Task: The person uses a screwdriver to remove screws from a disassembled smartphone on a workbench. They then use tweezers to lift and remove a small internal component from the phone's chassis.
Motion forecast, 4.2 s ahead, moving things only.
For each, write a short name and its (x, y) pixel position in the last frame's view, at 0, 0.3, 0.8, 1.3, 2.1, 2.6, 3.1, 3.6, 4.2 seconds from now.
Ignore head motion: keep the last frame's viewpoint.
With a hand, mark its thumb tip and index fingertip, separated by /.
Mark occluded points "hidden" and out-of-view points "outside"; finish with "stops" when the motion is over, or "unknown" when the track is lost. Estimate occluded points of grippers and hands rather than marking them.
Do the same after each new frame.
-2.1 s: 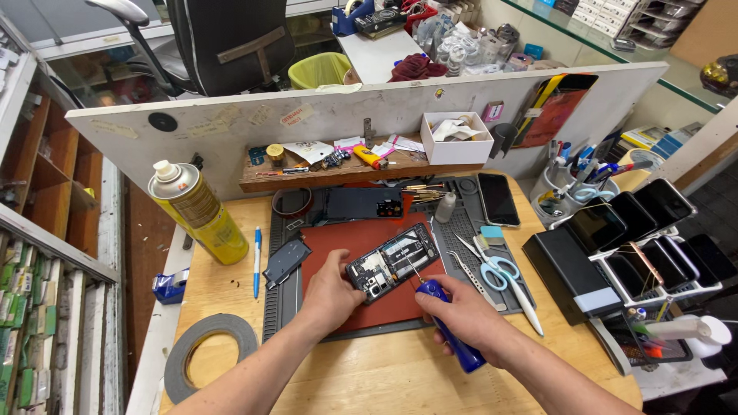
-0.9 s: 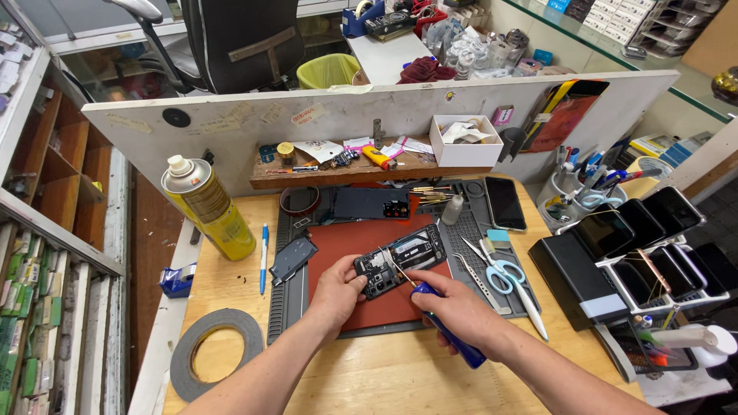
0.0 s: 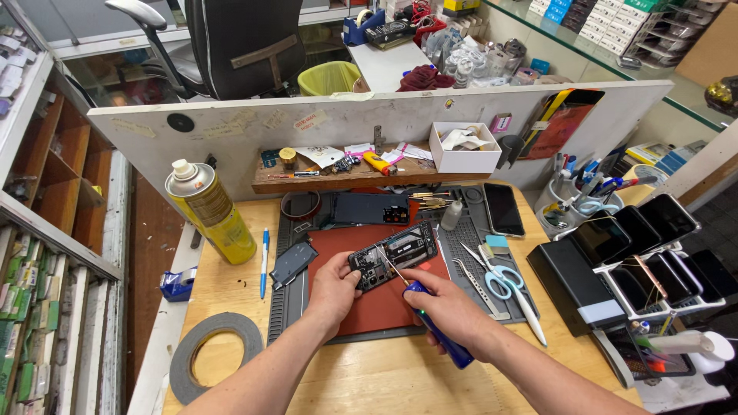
blue electric screwdriver: (436, 320) (432, 320) (428, 320) (437, 308) (439, 306) (433, 315) (430, 317) (429, 315) (422, 320)
right hand: (407, 298)/(399, 273) (407, 297)/(398, 271) (403, 296)/(396, 269) (412, 288)/(403, 266) (415, 281)/(409, 262) (406, 294)/(396, 271) (403, 294)/(394, 273) (406, 293)/(396, 270) (397, 298)/(388, 274)

